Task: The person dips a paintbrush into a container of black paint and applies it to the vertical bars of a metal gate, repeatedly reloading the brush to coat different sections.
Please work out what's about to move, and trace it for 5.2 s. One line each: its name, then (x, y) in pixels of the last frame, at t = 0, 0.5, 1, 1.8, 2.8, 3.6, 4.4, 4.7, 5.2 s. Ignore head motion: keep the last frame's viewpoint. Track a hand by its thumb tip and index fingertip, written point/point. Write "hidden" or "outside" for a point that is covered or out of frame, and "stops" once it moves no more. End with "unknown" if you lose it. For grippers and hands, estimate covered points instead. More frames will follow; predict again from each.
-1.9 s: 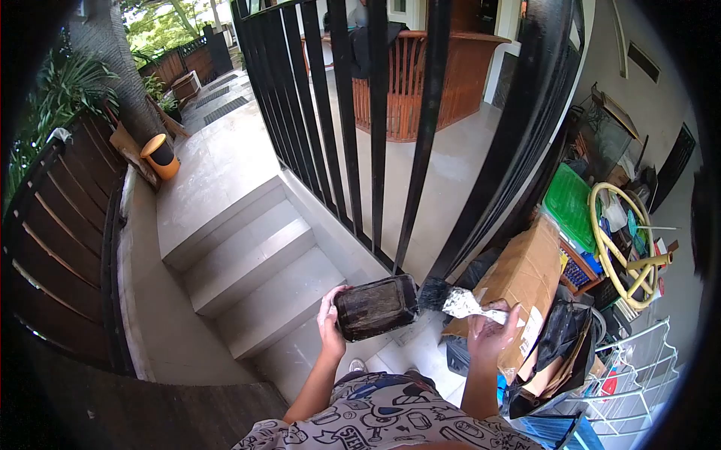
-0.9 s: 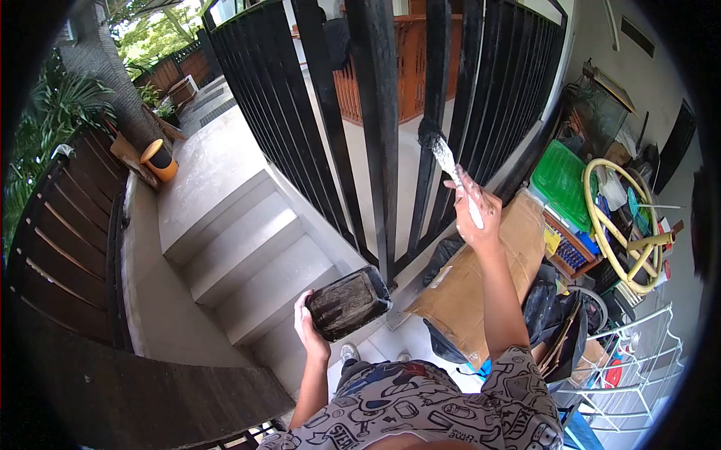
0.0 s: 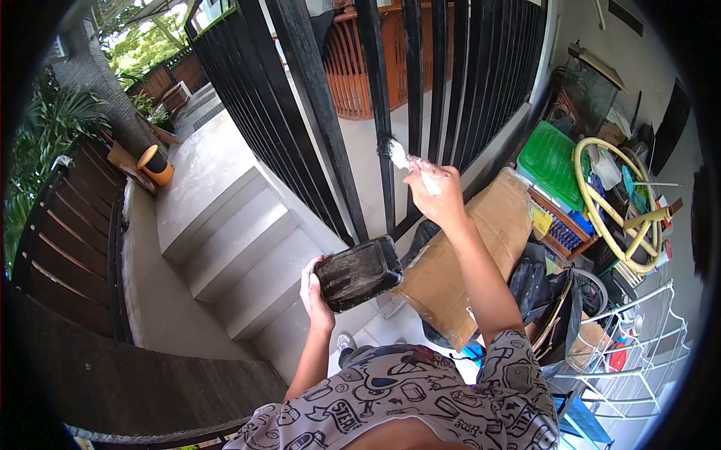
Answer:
black plastic paint container: (357, 274) (356, 275) (354, 274) (362, 274) (346, 278) (345, 286) (363, 281) stops
white-handled paintbrush: (406, 161) (413, 159) (404, 150) (406, 110) (414, 118) (399, 189) (432, 124) (410, 141) (427, 151)
left hand: (312, 276)/(321, 258) (313, 278)/(322, 260) (312, 279)/(320, 260) (319, 279)/(327, 260) (303, 285)/(310, 267) (302, 295)/(307, 276) (323, 287)/(326, 266) stops
right hand: (410, 170)/(408, 168) (417, 163)/(413, 160) (414, 160)/(408, 154) (418, 144)/(412, 124) (427, 134)/(418, 129) (403, 186)/(404, 185) (445, 144)/(439, 125) (419, 159)/(412, 144) (446, 177)/(437, 155)

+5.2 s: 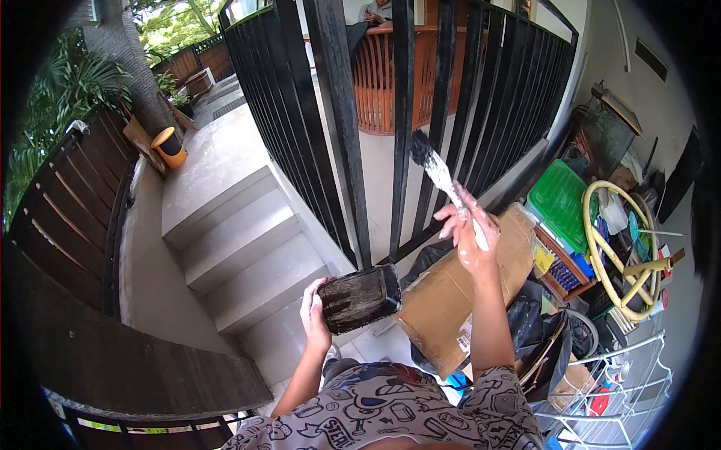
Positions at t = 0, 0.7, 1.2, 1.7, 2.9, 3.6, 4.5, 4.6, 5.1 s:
black plastic paint container: (358, 299) (364, 303) (368, 307) (370, 305) (305, 288) (248, 264) (255, 254) stops
white-handled paintbrush: (444, 182) (417, 197) (424, 233) (408, 196) (400, 231) (307, 215) (284, 83) (283, 70) (276, 25)
left hand: (318, 300)/(325, 280) (322, 301)/(330, 284) (329, 306)/(335, 288) (330, 305)/(336, 286) (271, 289)/(278, 275) (219, 259)/(230, 250) (225, 243)/(240, 234) stops
right hand: (458, 211)/(453, 187) (423, 230)/(423, 209) (429, 250)/(426, 232) (420, 216)/(413, 199) (416, 271)/(408, 243) (313, 244)/(316, 231) (279, 113)/(301, 93) (279, 73)/(301, 68) (266, 30)/(296, 37)

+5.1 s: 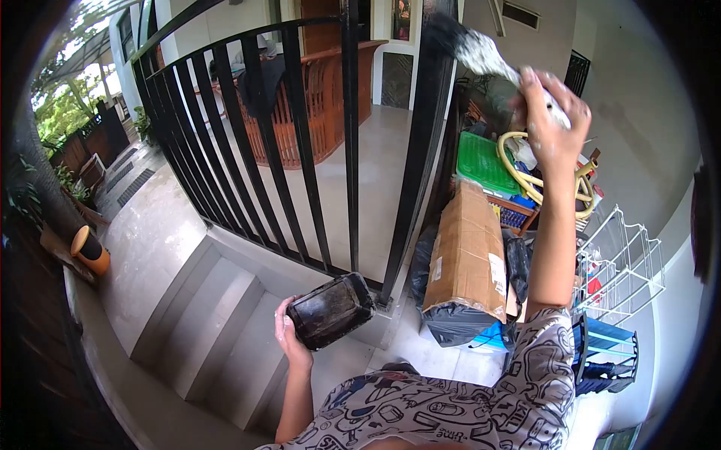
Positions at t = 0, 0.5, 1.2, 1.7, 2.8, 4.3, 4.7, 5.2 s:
black plastic paint container: (330, 312) (337, 318) (426, 298) (442, 283) (445, 277) (461, 273) (457, 272) (451, 272)
white-handled paintbrush: (491, 62) (484, 98) (462, 131) (460, 146) (481, 250) (481, 269) (478, 268) (478, 262)
left hand: (287, 318)/(293, 300) (294, 326)/(299, 307) (392, 299)/(392, 282) (416, 292)/(407, 276) (419, 277)/(418, 267) (438, 269)/(436, 261) (433, 270)/(433, 261) (426, 271)/(425, 261)
right hand: (522, 74)/(517, 82) (514, 120)/(506, 109) (472, 135)/(465, 132) (470, 153)/(471, 156) (502, 248)/(499, 257) (495, 262)/(494, 274) (494, 261)/(491, 270) (495, 254)/(493, 266)

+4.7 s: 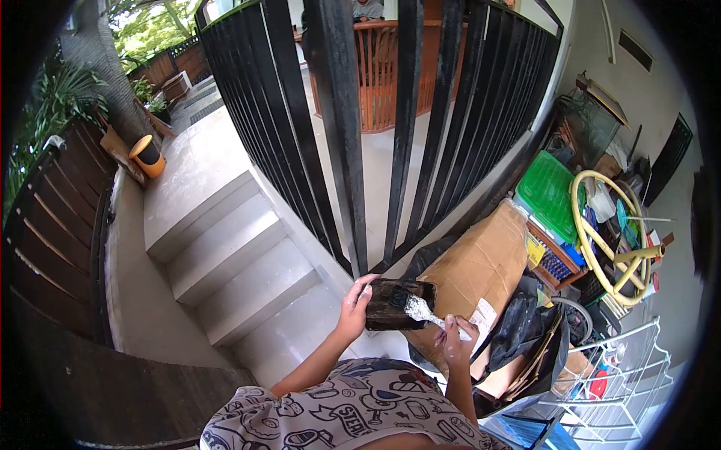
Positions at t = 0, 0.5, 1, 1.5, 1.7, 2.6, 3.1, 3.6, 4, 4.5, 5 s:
black plastic paint container: (398, 304) (388, 300) (386, 296) (391, 292) (392, 289) (407, 295) (403, 286) (398, 284) (390, 286) (386, 289) (384, 285)
white-handled paintbrush: (426, 313) (427, 306) (433, 311) (459, 256) (480, 212) (476, 88) (464, 91) (452, 99) (455, 142) (437, 165) (443, 165)
left hand: (369, 288)/(378, 278) (358, 285)/(367, 275) (357, 280)/(366, 270) (358, 274)/(368, 267) (356, 275)/(365, 265) (369, 283)/(377, 271) (366, 266)/(377, 257) (364, 263)/(377, 255) (354, 264)/(368, 255) stops
right hand: (450, 316)/(441, 324) (452, 309)/(443, 320) (463, 315)/(453, 327) (488, 263)/(477, 275) (502, 222)/(492, 234) (484, 110)/(481, 103) (471, 95)/(471, 100) (459, 101)/(457, 92) (461, 154)/(460, 149) (451, 164)/(449, 164) (453, 166)/(449, 162)

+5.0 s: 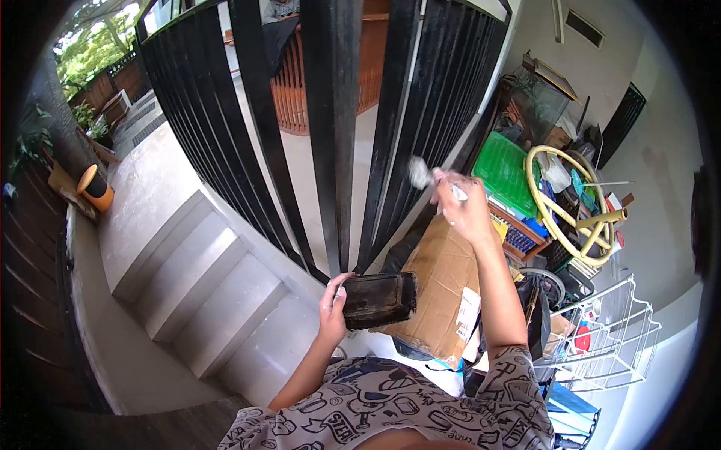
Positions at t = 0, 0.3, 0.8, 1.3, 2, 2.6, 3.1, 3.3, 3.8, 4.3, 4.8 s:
black plastic paint container: (379, 300) (380, 299) (379, 297) (381, 295) (385, 295) (389, 295) (388, 292) (386, 293) (390, 290) (400, 296) (369, 328)
white-handled paintbrush: (428, 177) (438, 142) (444, 128) (432, 143) (461, 132) (444, 143) (439, 150) (423, 197) (421, 237) (426, 303) (398, 323)
left hand: (342, 289)/(351, 276) (344, 288)/(352, 275) (344, 285)/(352, 273) (346, 284)/(355, 271) (351, 281)/(359, 270) (355, 280)/(363, 269) (355, 278)/(363, 267) (352, 278)/(361, 268) (358, 273)/(368, 264) (372, 279)/(381, 271) (334, 322)/(341, 312)
right hand: (440, 177)/(433, 173) (447, 162)/(440, 153) (456, 152)/(451, 134) (440, 170)/(437, 181) (463, 162)/(460, 171) (449, 165)/(448, 172) (442, 175)/(440, 181) (429, 203)/(433, 213) (432, 244)/(438, 255) (448, 304)/(442, 315) (417, 318)/(420, 328)

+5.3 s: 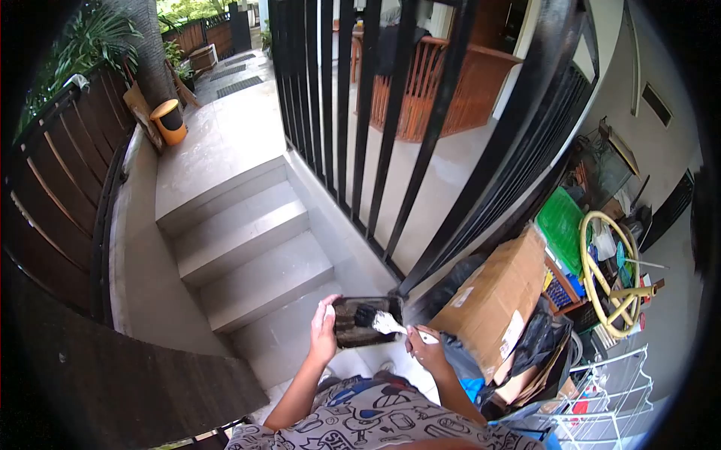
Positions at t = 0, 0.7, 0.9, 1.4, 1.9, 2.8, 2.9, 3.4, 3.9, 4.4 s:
black plastic paint container: (366, 321) (284, 302) (274, 289) (268, 223) (294, 205) (283, 181) (281, 178) (286, 183) stops
white-handled paintbrush: (392, 325) (311, 311) (303, 294) (293, 227) (315, 215) (295, 191) (300, 183) (363, 92) (355, 89) (348, 84)
left hand: (331, 311)/(339, 298) (254, 294)/(262, 285) (243, 283)/(252, 275) (235, 223)/(246, 217) (269, 191)/(283, 191) (272, 165)/(279, 166) (271, 163)/(278, 164) (274, 165)/(284, 169) stops
right hand: (409, 327)/(408, 344) (326, 316)/(327, 328) (317, 291)/(319, 301) (306, 218)/(308, 213) (325, 211)/(326, 212) (302, 193)/(300, 204) (308, 182)/(304, 195) (353, 102)/(368, 100) (345, 101)/(362, 94) (339, 99)/(353, 90)

